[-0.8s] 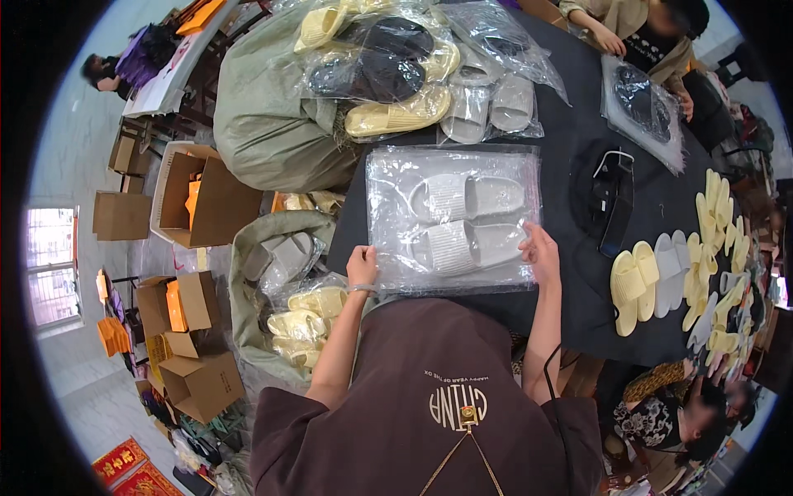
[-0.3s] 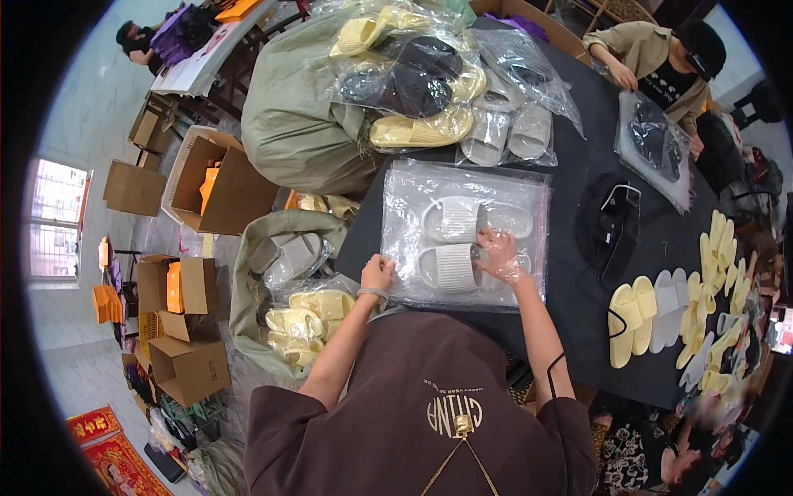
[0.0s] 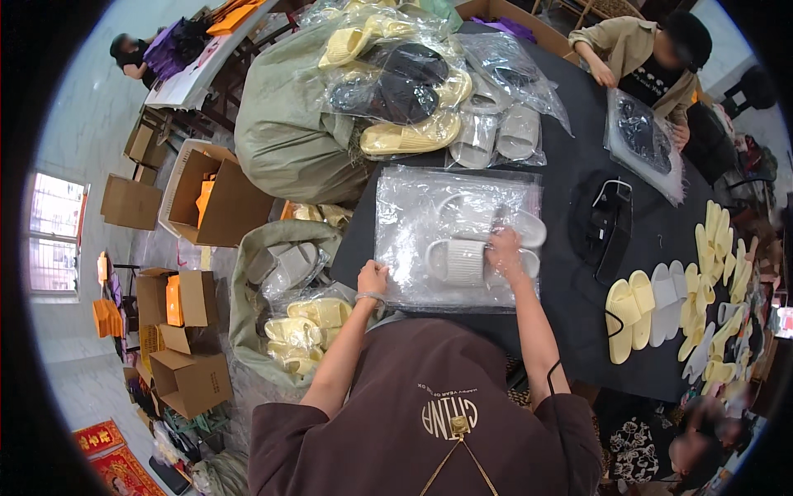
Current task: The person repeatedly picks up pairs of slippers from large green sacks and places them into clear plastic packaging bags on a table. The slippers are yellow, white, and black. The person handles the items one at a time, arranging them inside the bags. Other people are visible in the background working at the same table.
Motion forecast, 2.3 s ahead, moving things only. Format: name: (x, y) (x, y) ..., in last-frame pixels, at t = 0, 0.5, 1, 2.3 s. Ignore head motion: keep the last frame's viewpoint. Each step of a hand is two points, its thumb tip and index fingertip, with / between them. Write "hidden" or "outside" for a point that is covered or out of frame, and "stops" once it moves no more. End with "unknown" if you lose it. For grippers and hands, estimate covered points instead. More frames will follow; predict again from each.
pair of white slippers: (486, 241) (613, 237) (419, 247) (514, 229)
left hand: (386, 269)/(380, 271) (387, 269)/(379, 269) (393, 279)/(393, 260) (393, 200)/(380, 178)
right hand: (488, 249)/(488, 238) (621, 252)/(621, 235) (415, 249)/(423, 245) (514, 224)/(529, 221)

